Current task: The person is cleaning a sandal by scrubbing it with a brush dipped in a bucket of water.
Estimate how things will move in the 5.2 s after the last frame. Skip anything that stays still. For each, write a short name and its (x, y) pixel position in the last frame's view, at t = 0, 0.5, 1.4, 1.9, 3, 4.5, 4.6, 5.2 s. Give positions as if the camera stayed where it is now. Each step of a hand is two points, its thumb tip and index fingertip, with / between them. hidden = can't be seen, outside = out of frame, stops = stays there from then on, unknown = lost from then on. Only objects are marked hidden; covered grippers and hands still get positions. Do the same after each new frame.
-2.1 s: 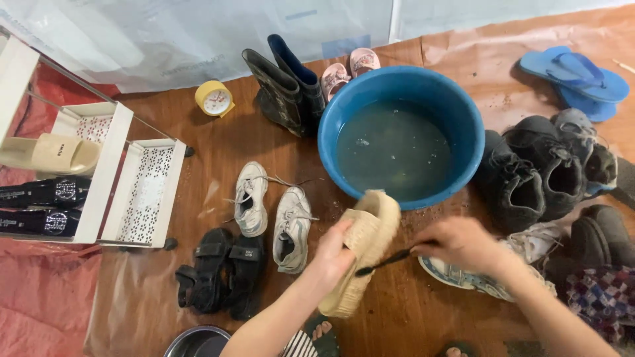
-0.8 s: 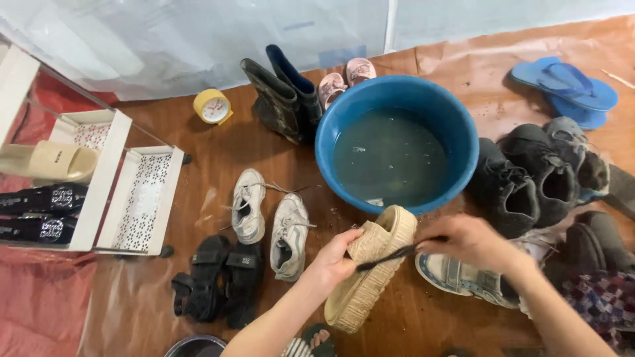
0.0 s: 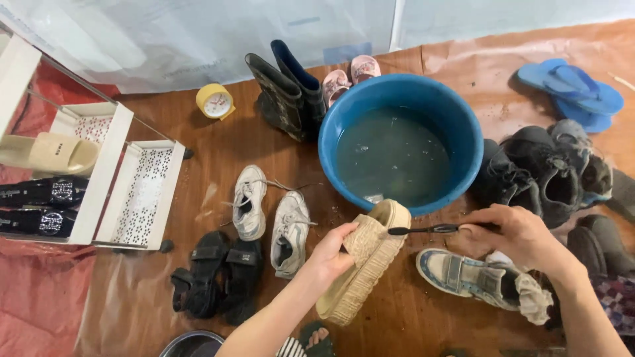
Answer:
beige slide sandal: (365, 261) (370, 263) (364, 263) (360, 267) (346, 206) (359, 207) (362, 217) (364, 240)
black toothbrush: (433, 229) (406, 259) (423, 227) (414, 234) (435, 211) (398, 225) stops
left hand: (353, 225)/(364, 224) (360, 227)/(371, 225) (355, 228)/(365, 227) (350, 230)/(359, 228) (324, 210)/(337, 197) (338, 206)/(355, 195) (338, 206)/(356, 194) (333, 217)/(346, 214)
right hand: (471, 234)/(468, 226) (436, 258)/(431, 251) (459, 235)/(448, 216) (441, 240)/(434, 226) (463, 229)/(459, 224) (418, 241)/(412, 241) stops

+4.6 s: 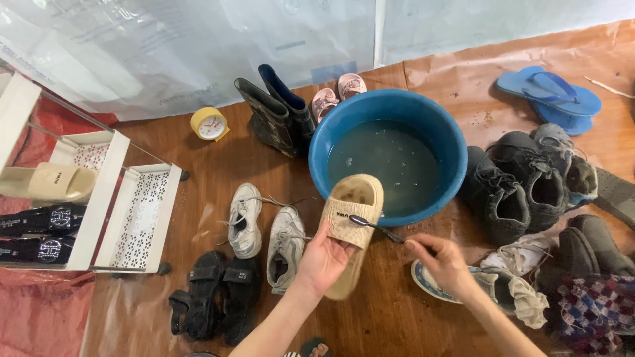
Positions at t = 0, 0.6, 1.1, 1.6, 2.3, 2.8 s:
beige slide sandal: (350, 228) (356, 251) (362, 245) (356, 235) (350, 232) (341, 223)
black toothbrush: (388, 233) (389, 238) (385, 240) (385, 236) (373, 250) (376, 269)
left hand: (327, 219)/(344, 206) (324, 230)/(337, 226) (333, 234)/(344, 225) (327, 228)/(338, 219) (322, 227)/(331, 216) (313, 222)/(320, 213)
right hand: (409, 249)/(403, 245) (411, 252)/(405, 249) (408, 252)/(406, 249) (405, 260)/(403, 259) (390, 273)/(393, 272) (396, 288)/(402, 287)

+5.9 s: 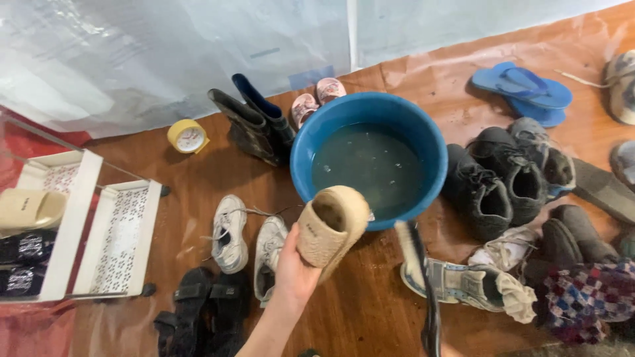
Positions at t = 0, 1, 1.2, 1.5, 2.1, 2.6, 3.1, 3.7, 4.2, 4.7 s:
black toothbrush: (427, 288) (378, 258) (386, 263) (381, 261) (383, 256) (402, 228) (377, 252) (388, 267) (378, 268) (381, 268)
left hand: (295, 228)/(312, 217) (317, 237)/(328, 225) (319, 237)/(331, 227) (323, 239)/(334, 229) (333, 243)/(343, 230) (345, 256)/(352, 251) (346, 259)/(352, 250) (326, 254)/(333, 234) (336, 260)/(343, 236) (335, 257)/(339, 235)
right hand: (411, 344)/(408, 309) (404, 278)/(400, 267) (403, 279)/(397, 272) (398, 280)/(393, 276) (404, 271)/(402, 269) (415, 259)/(412, 259) (398, 278)/(396, 277) (412, 286)/(411, 293) (401, 286)/(405, 296) (405, 285)/(409, 293)

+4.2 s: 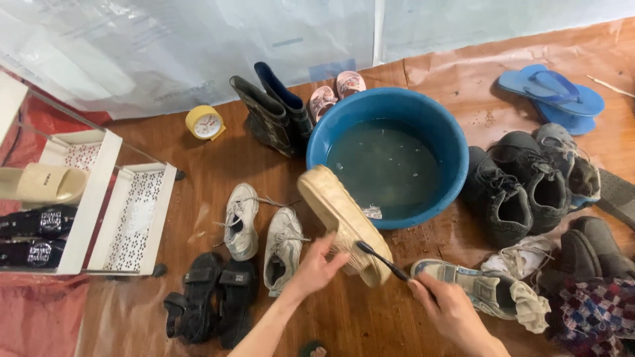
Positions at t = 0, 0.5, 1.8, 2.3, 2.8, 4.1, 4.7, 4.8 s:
beige slide sandal: (344, 225) (339, 218) (333, 234) (326, 233) (326, 224) (344, 219) (361, 225) (355, 221)
black toothbrush: (391, 266) (395, 266) (395, 187) (395, 191) (408, 230) (409, 266) (397, 259) (405, 260)
left hand: (350, 255)/(357, 232) (349, 253)/(353, 231) (339, 254)/(344, 238) (335, 256)/(340, 242) (338, 252)/(343, 239) (360, 254)/(365, 241) (371, 258)/(374, 250) (366, 253)/(368, 250)
right hand: (413, 286)/(418, 296) (418, 285)/(422, 293) (410, 192)/(411, 194) (413, 196)/(415, 199) (425, 247)/(418, 230) (441, 288)/(432, 268) (430, 283)/(418, 261) (439, 287)/(425, 263)

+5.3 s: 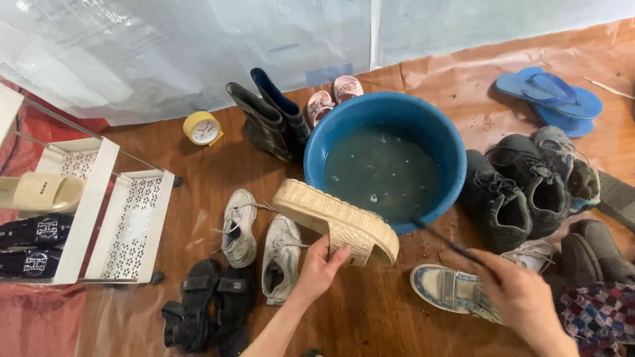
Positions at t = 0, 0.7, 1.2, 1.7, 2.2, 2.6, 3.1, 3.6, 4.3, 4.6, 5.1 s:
beige slide sandal: (336, 221) (344, 226) (330, 219) (344, 223) (338, 246) (335, 270) (344, 253) (369, 255) (340, 246) (336, 248) (325, 258)
black toothbrush: (452, 245) (402, 254) (424, 253) (412, 260) (426, 273) (427, 299) (420, 312) (456, 310) (425, 260) (422, 254) (440, 228)
left hand: (351, 252)/(356, 241) (357, 258)/(362, 248) (348, 255)/(351, 240) (366, 266)/(375, 250) (350, 287)/(357, 265) (340, 289)/(350, 266) (318, 250)/(330, 234) (326, 250)/(345, 248) (325, 237)/(346, 228) (329, 241)/(350, 234) (329, 254)/(354, 234)
right hand: (478, 278)/(468, 254) (427, 271)/(424, 274) (447, 272)/(439, 277) (434, 272)/(431, 273) (462, 296)/(455, 291) (487, 331)/(475, 326) (469, 344)/(456, 316) (488, 342)/(465, 320) (451, 281)/(450, 279) (455, 278)/(454, 275) (472, 262)/(467, 267)

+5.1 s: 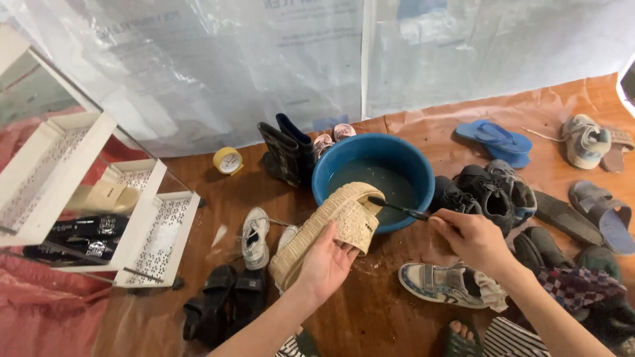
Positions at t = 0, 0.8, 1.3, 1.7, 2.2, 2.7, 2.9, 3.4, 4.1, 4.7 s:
beige slide sandal: (329, 230) (327, 232) (328, 231) (342, 230) (348, 233) (347, 233) (352, 236) (350, 234) (351, 246) (354, 255)
black toothbrush: (409, 211) (387, 233) (389, 241) (404, 236) (390, 246) (414, 229) (408, 226) (395, 250) (413, 238) (419, 247)
left hand: (333, 223)/(350, 216) (334, 225)/(351, 220) (332, 224)/(352, 218) (327, 224)/(347, 222) (331, 226)/(350, 225) (328, 225)/(348, 225) (330, 227)/(348, 223) (332, 226)/(350, 224) (348, 235)/(364, 235) (354, 241)/(370, 243)
right hand: (431, 232)/(429, 238) (420, 247)/(419, 242) (420, 248)/(420, 253) (429, 242)/(429, 252) (424, 253)/(422, 253) (430, 243)/(429, 244) (433, 236)/(432, 240) (419, 254)/(420, 262) (434, 248)/(432, 253) (440, 248)/(439, 257)

